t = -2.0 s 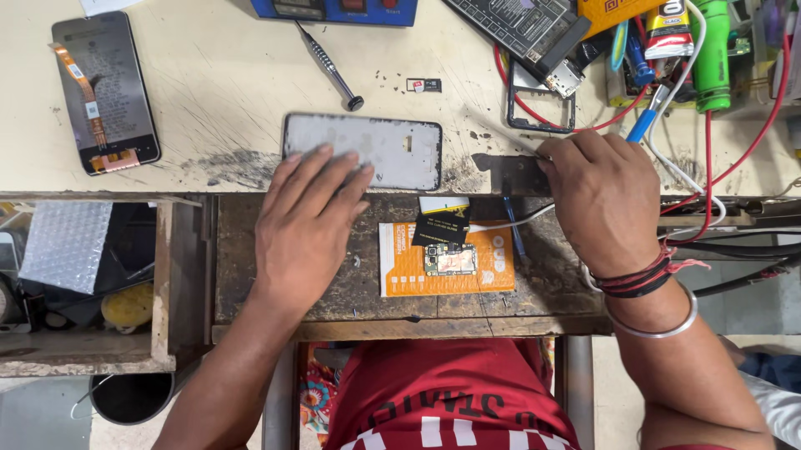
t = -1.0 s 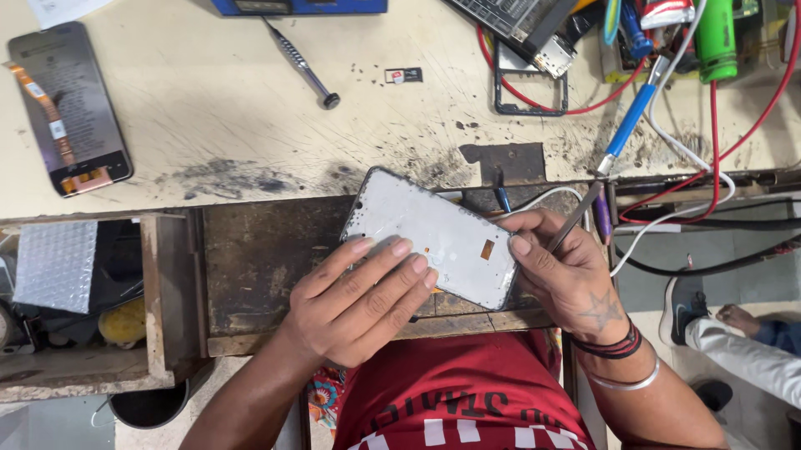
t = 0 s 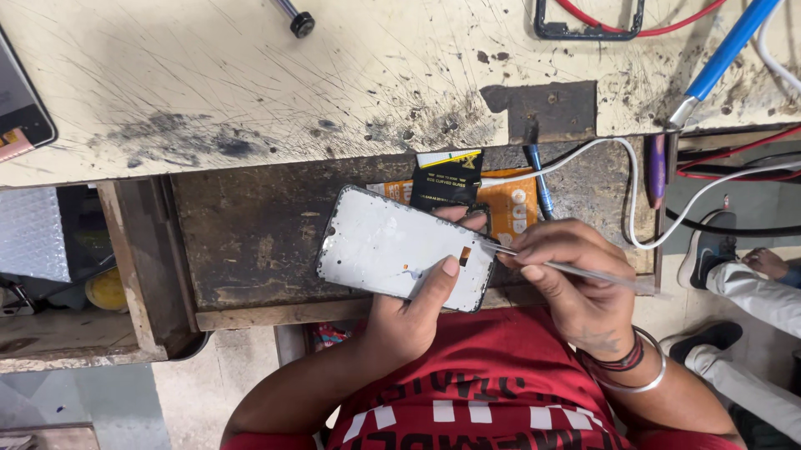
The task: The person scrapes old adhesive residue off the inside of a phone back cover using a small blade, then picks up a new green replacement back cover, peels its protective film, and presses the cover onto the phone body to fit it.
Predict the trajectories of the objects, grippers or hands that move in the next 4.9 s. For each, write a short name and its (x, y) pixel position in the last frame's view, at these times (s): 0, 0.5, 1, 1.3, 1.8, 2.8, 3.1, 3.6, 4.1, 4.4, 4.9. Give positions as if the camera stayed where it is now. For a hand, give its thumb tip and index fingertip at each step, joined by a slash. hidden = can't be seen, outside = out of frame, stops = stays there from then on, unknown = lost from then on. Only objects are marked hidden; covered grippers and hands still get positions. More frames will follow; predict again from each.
phone body frame with grey inner plate: (405, 250) (406, 265) (403, 268) (406, 272) (413, 277) (447, 291) (445, 290) (437, 307) (438, 318) (441, 322) (448, 333)
metal tweezers: (566, 267) (543, 305) (541, 308) (540, 311) (538, 317) (527, 301) (525, 304) (515, 316) (508, 330) (509, 332) (516, 348)
left hand: (451, 260)/(458, 214) (449, 276)/(450, 225) (447, 281)/(447, 227) (454, 290)/(454, 239) (462, 298)/(465, 250) (480, 319)/(486, 289) (480, 320)/(481, 277) (412, 289)/(431, 230) (422, 304)/(424, 232) (436, 315)/(431, 240) (443, 322)/(438, 249)
right hand: (526, 262)/(526, 258) (497, 279)/(501, 271) (495, 283)/(500, 277) (495, 289)/(498, 284) (502, 292)/(498, 288) (500, 269)/(489, 262) (496, 273)/(492, 265) (489, 290)/(475, 277) (481, 302)/(474, 290) (484, 302)/(472, 291) (490, 317)/(482, 308)

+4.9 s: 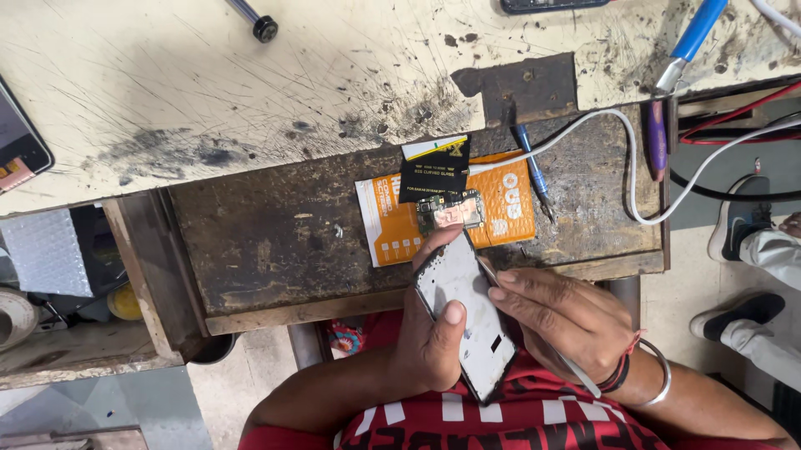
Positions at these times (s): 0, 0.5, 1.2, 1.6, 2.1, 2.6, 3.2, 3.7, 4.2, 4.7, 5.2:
metal tweezers: (538, 328) (542, 337) (543, 346) (543, 346) (546, 339) (545, 303) (540, 301) (536, 307) (556, 262) (543, 290) (541, 289)
left hand: (457, 303)/(450, 230) (461, 309)/(453, 233) (464, 310)/(458, 236) (465, 309)/(458, 235) (468, 308)/(462, 233) (467, 308)/(465, 230) (460, 306)/(461, 231) (457, 305)/(460, 230) (426, 299)/(463, 211) (415, 267)/(474, 218) (419, 268)/(479, 207)
right hand: (510, 297)/(499, 287) (522, 304)/(502, 296) (521, 308)/(503, 302) (518, 309)/(505, 302) (521, 300)/(505, 295) (524, 274)/(505, 264) (516, 274)/(504, 262) (515, 273)/(499, 266) (518, 257)/(518, 249) (487, 275)/(491, 263) (485, 271)/(490, 261)

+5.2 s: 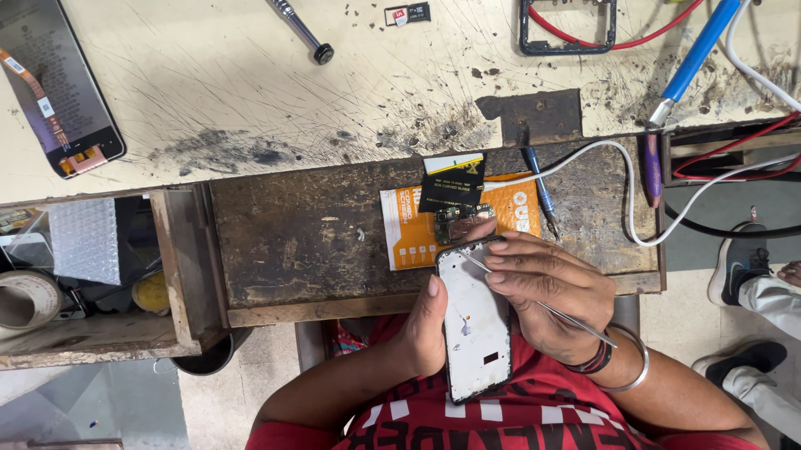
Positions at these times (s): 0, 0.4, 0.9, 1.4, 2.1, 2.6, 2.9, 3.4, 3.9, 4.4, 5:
left hand: (432, 276)/(487, 226) (433, 274)/(490, 243) (437, 278)/(493, 233) (439, 282)/(493, 256) (441, 279)/(497, 260) (447, 274)/(503, 271) (447, 276)/(501, 274) (447, 279)/(501, 252) (443, 278)/(498, 271) (439, 275)/(499, 270) (441, 274)/(500, 250)
right hand: (490, 284)/(495, 275) (491, 285)/(495, 276) (490, 284)/(495, 278) (489, 287)/(492, 280) (496, 282)/(499, 270) (484, 288)/(485, 276) (489, 280)/(492, 270) (493, 280)/(495, 273) (490, 293)/(488, 285) (494, 300)/(489, 292) (487, 289)/(488, 283)

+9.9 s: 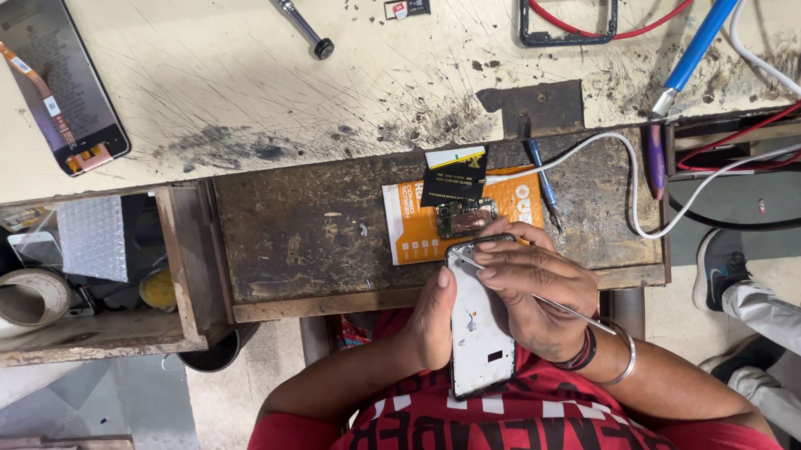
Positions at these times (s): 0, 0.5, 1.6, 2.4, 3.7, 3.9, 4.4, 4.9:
metal tweezers: (537, 296) (534, 292) (532, 286) (536, 294) (542, 283) (545, 279) (549, 272) (571, 275)
right hand: (485, 283)/(486, 275) (493, 290)/(489, 281) (484, 279)/(485, 263) (485, 281)/(484, 267) (483, 275)/(482, 258) (487, 271)/(483, 261) (492, 268)/(491, 261) (533, 274)/(528, 245)

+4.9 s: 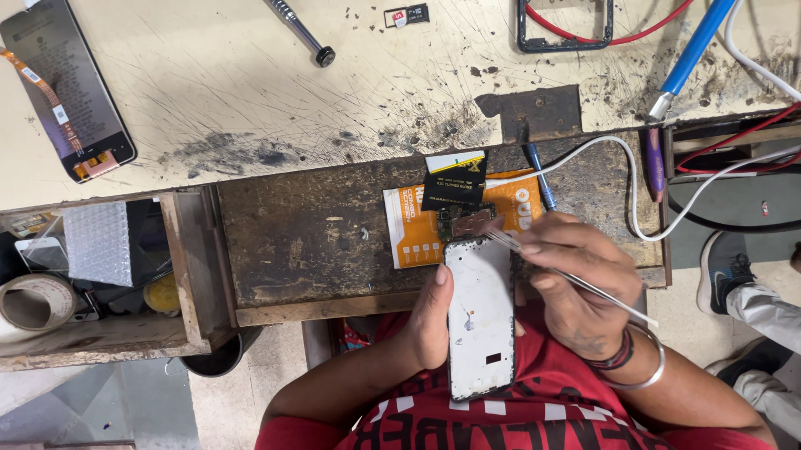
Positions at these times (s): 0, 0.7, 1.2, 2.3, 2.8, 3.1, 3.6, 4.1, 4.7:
phone body frame with grey inner plate: (481, 319) (468, 315) (464, 327) (475, 342) stops
metal tweezers: (572, 279) (635, 274) (629, 270) (560, 302) (561, 308) (560, 308) (561, 306) (566, 304) (570, 301)
left hand: (434, 267)/(503, 263) (431, 244)/(499, 220) (435, 251)/(504, 237) (454, 269)/(517, 306) (454, 273)/(515, 316) (452, 273)/(512, 313) (453, 273)/(513, 309) (456, 272)/(516, 306) (456, 271)/(518, 301)
right hand: (534, 278)/(529, 249) (591, 267)/(581, 247) (580, 251)/(581, 238) (503, 280)/(513, 275) (502, 289)/(509, 282) (503, 291)/(507, 286) (502, 287)/(508, 281) (507, 284)/(515, 282) (514, 280)/(519, 279)

